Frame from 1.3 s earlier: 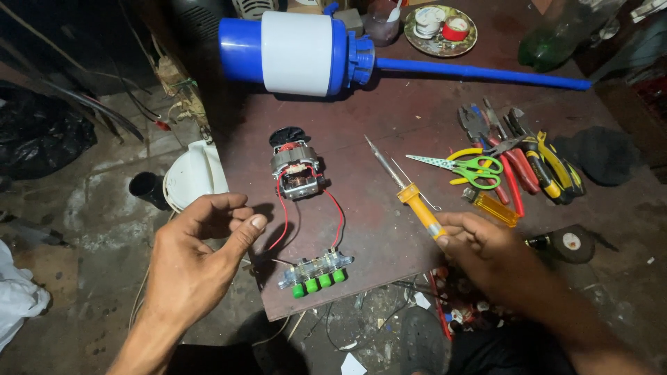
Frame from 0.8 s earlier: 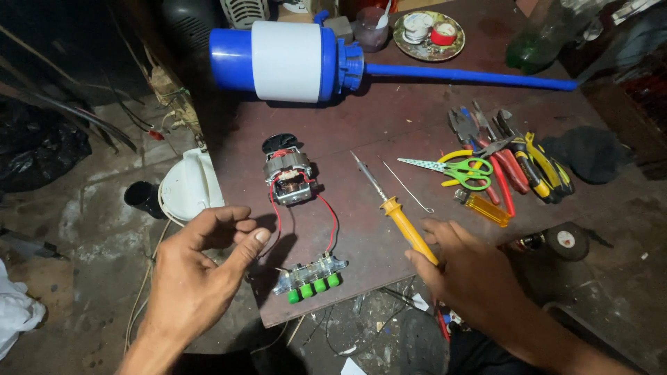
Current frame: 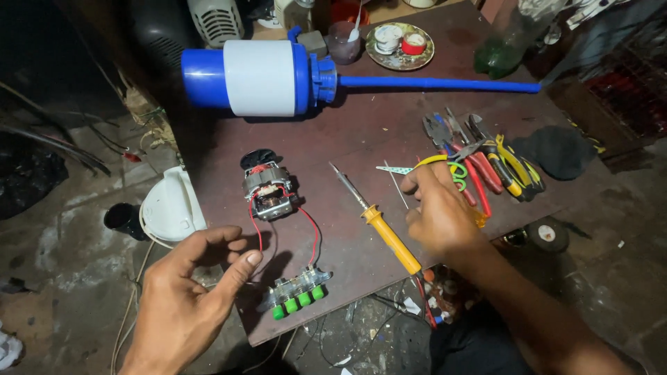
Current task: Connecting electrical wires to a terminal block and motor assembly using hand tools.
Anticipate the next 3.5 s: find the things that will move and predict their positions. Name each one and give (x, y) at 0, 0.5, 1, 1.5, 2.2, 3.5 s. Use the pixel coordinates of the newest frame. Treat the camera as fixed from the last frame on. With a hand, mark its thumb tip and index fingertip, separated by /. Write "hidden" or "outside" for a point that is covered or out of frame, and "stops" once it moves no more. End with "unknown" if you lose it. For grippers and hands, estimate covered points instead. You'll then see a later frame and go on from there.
thin silver solder wire: (397, 185) (395, 188) (402, 173) (519, 136) (524, 152) (524, 152)
dark round cloth pad: (559, 152) (559, 152) (559, 152) (559, 152) (597, 152) (582, 155)
green-handled scissors: (411, 171) (411, 171) (411, 171) (411, 171) (411, 171) (435, 172)
left hand: (253, 260)/(242, 236) (256, 267)/(250, 244) (260, 274)/(256, 250) (266, 283)/(253, 254) (272, 291)/(256, 261) (285, 291)/(270, 262)
right hand: (417, 215)/(406, 193) (414, 218)/(402, 193) (421, 212)/(413, 190) (541, 160)/(551, 131) (614, 148)/(622, 142) (423, 188)/(425, 161)

